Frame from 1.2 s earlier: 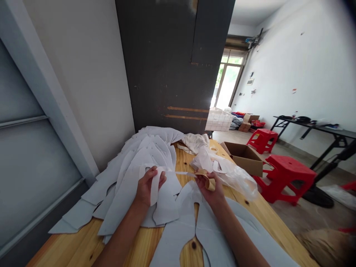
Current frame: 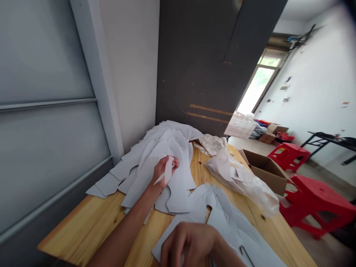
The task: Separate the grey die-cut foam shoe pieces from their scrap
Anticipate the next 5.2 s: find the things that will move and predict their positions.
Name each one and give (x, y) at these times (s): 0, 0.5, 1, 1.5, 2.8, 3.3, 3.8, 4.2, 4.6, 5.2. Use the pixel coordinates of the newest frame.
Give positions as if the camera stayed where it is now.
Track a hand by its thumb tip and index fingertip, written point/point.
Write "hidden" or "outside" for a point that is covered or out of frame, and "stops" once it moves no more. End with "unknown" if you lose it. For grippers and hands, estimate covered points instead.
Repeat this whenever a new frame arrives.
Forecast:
white U-shaped adhesive strip: (168, 167) (170, 167) (170, 177) (187, 181) (208, 171) (259, 166) (231, 159) (202, 165) (182, 179) (190, 176)
grey foam shoe piece: (199, 208) (199, 208) (199, 208) (199, 208) (216, 207) (245, 190) (203, 187) (194, 197) outside outside
left hand: (170, 155)/(170, 165) (170, 154)/(173, 167) (177, 163)/(177, 170) (190, 164)/(192, 164) (201, 196)/(199, 196) (206, 175)/(202, 174) (183, 172)/(179, 171) (183, 180)/(181, 174) (183, 183)/(185, 190) (179, 190)/(175, 191)

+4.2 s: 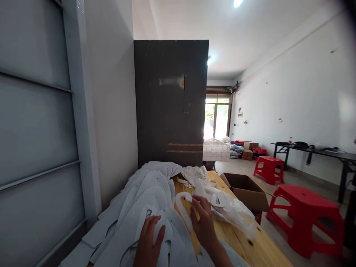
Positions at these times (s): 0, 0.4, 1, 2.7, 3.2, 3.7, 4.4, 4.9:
white U-shaped adhesive strip: (181, 200) (163, 220) (171, 216) (177, 244) outside outside outside outside
grey foam shoe piece: (169, 234) outside stops
left hand: (165, 223)/(165, 217) (161, 224)/(167, 234) (161, 235)/(160, 240) unknown
right hand: (194, 207)/(188, 200) (181, 220)/(174, 221) (184, 223)/(175, 221) (186, 228)/(171, 209) (179, 255)/(174, 250) outside outside outside

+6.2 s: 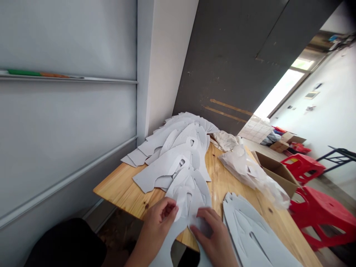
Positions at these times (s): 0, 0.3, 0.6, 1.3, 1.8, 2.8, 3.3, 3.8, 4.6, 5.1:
left hand: (179, 206)/(179, 212) (176, 205)/(177, 211) (175, 206)/(176, 211) (175, 205)/(176, 211) (174, 206)/(177, 211) (181, 216)/(182, 209) (182, 220)/(182, 206) (180, 216)/(180, 202) (179, 219)/(179, 199) (179, 218)/(178, 200)
right hand: (194, 225)/(195, 220) (194, 226)/(196, 220) (193, 227)/(194, 219) (192, 218)/(194, 215) (194, 212)/(197, 218) (194, 211)/(196, 212) (194, 208)/(198, 212) (194, 208)/(197, 209) (194, 202)/(196, 206) (194, 202)/(195, 200)

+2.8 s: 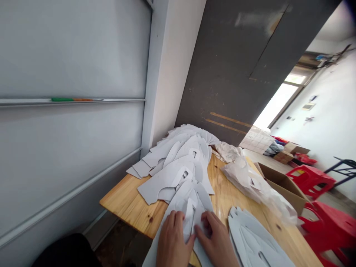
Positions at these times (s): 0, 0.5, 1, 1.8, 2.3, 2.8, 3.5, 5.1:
left hand: (186, 231)/(187, 223) (186, 236)/(187, 220) (185, 231)/(184, 216) (184, 234)/(184, 213) (184, 234)/(183, 213) (185, 235)/(184, 215) (186, 227)/(188, 219) (185, 223)/(181, 223)
right hand: (199, 226)/(201, 227) (199, 223)/(203, 226) (199, 223)/(202, 224) (199, 216)/(201, 220) (198, 215)/(200, 214) (199, 213)/(199, 218) (200, 210)/(200, 215) (196, 200)/(196, 204)

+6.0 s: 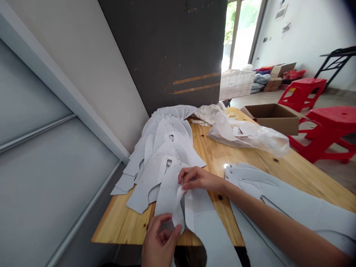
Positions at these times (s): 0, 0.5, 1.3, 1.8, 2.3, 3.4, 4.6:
white U-shaped adhesive strip: (181, 194) (182, 188) (184, 195) (187, 191) (186, 193) (173, 198) (174, 199)
left hand: (180, 221)/(172, 219) (183, 225)/(162, 202) (178, 224)/(175, 226) unknown
right hand: (182, 190)/(184, 194) (186, 185)/(188, 188) (186, 189)/(188, 191) (190, 190)/(191, 192) (187, 185)/(191, 190) (175, 189)/(180, 193) (175, 191)/(179, 193)

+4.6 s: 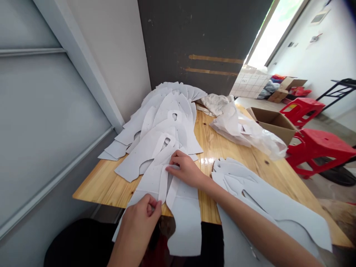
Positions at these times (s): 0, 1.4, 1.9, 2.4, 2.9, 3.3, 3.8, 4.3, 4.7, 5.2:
left hand: (157, 202)/(153, 215) (155, 201)/(152, 213) (154, 201)/(143, 217) (163, 171)/(165, 174) (159, 172)/(161, 175) (161, 171)/(161, 174) (162, 172)/(162, 178) (162, 171)/(160, 177) stops
right hand: (167, 168)/(171, 171) (167, 169)/(170, 170) (167, 167)/(174, 165) (175, 171)/(178, 170) (172, 175)/(174, 175) (170, 173)/(172, 171) stops

